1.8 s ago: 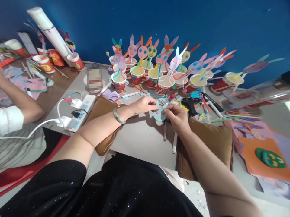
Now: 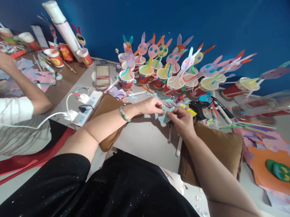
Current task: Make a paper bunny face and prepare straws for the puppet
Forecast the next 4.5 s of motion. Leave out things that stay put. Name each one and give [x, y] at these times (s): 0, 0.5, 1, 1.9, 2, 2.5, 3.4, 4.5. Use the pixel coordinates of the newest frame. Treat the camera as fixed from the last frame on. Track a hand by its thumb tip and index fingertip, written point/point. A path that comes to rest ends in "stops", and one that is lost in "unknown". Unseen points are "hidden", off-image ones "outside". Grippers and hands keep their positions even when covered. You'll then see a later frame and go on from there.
light blue paper bunny face: [164, 117] [164, 116] [164, 117] [161, 114] [159, 115] [145, 125] [135, 129] [137, 127]
left hand: [165, 114]/[160, 114] [164, 113]/[160, 114] [164, 114]/[159, 115] [145, 100]/[144, 100] [136, 108]/[140, 106] [126, 109]/[132, 105] [115, 101]/[115, 101] [117, 104]/[119, 103]
right hand: [165, 111]/[169, 115] [164, 111]/[169, 113] [164, 111]/[169, 115] [164, 111]/[168, 116] [161, 113]/[166, 117] [145, 127]/[147, 122] [130, 127]/[129, 125] [136, 108]/[136, 106]

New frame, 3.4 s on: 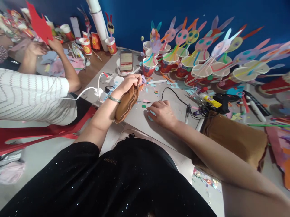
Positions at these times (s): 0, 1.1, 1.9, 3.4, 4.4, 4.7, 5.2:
small green paper circle: [144, 106] hidden hidden [192, 95] [189, 95] stops
small green paper circle: [156, 92] [156, 92] hidden [199, 91] [195, 92] stops
left hand: [138, 85]/[138, 84] [139, 87]/[141, 86] [152, 86]/[156, 85] [199, 88]/[188, 95] [197, 88]/[186, 97] [198, 92]/[186, 96] [199, 94]/[188, 96]
right hand: [148, 111]/[147, 110] [155, 96]/[155, 94] [158, 93]/[162, 94] [201, 89]/[196, 97] [193, 92]/[192, 97] [194, 91]/[192, 96] [196, 90]/[192, 97]

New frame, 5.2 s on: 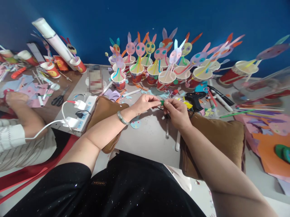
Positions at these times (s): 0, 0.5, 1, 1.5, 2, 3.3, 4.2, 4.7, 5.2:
small green paper circle: [162, 103] [161, 103] [160, 101] [159, 99] [160, 102] hidden hidden hidden [150, 121]
small green paper circle: [163, 103] [162, 103] [168, 101] [166, 101] [161, 102] hidden [155, 125] [155, 124] hidden
left hand: [167, 102]/[160, 105] [167, 105]/[159, 105] [160, 102]/[157, 104] [158, 100]/[156, 102] [160, 102]/[157, 105] [128, 114]/[128, 115] [150, 137]/[150, 138] [152, 149]/[154, 139] [152, 154]/[154, 136]
right hand: [162, 100]/[163, 105] [161, 101]/[163, 107] [168, 97]/[169, 103] [164, 100]/[167, 102] [160, 102]/[164, 104] [141, 133]/[136, 134] [154, 125]/[158, 128] [155, 125]/[155, 124] [178, 139]/[179, 140]

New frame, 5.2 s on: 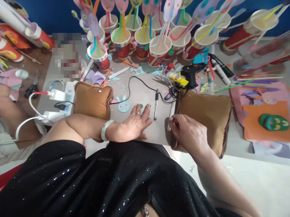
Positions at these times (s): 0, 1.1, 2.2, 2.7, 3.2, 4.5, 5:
thick white marker: [222, 74] [222, 74] [222, 74] [227, 66] [250, 61] hidden [220, 82]
black hot glue gun: [192, 72] [192, 72] [192, 72] [192, 72] [192, 72] [202, 71] [197, 74]
right hand: [170, 120]/[171, 120] [172, 112]/[176, 114] [219, 73]/[221, 76] [225, 77]/[223, 79] [233, 81]/[235, 81] [200, 79]/[202, 85] [181, 97]/[188, 98]

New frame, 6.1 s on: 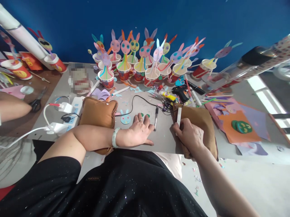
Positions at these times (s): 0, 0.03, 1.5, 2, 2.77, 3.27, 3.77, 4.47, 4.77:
slim white pen: [179, 119] [178, 119] [181, 125] [210, 119] [189, 127] [179, 129] [172, 125] [164, 121] [167, 119]
left hand: [153, 144]/[151, 124] [153, 144]/[151, 124] [166, 127]/[159, 133] [167, 140]/[158, 141] [165, 131]/[158, 134] [163, 131]/[157, 134] [167, 146]/[160, 145] [150, 132]/[151, 127] [154, 135]/[152, 128]
right hand: [176, 123]/[179, 126] [176, 123]/[179, 126] [189, 120]/[185, 122] [221, 114]/[217, 121] [200, 122]/[193, 125] [184, 126]/[179, 129] unknown

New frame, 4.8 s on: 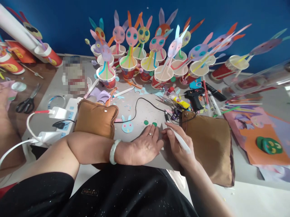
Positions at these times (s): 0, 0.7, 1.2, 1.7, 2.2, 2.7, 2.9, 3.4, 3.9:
slim white pen: [179, 139] [183, 132] [182, 134] [175, 135] [173, 134] [174, 134] [171, 132] [168, 132] [179, 136]
right hand: [167, 131]/[163, 124] [168, 124]/[168, 124] [165, 127]/[166, 127] [162, 128]/[163, 129] [161, 129]/[162, 129] [162, 128]/[162, 126] [163, 128]/[159, 121] [160, 127]/[156, 121] [168, 129]/[164, 124]

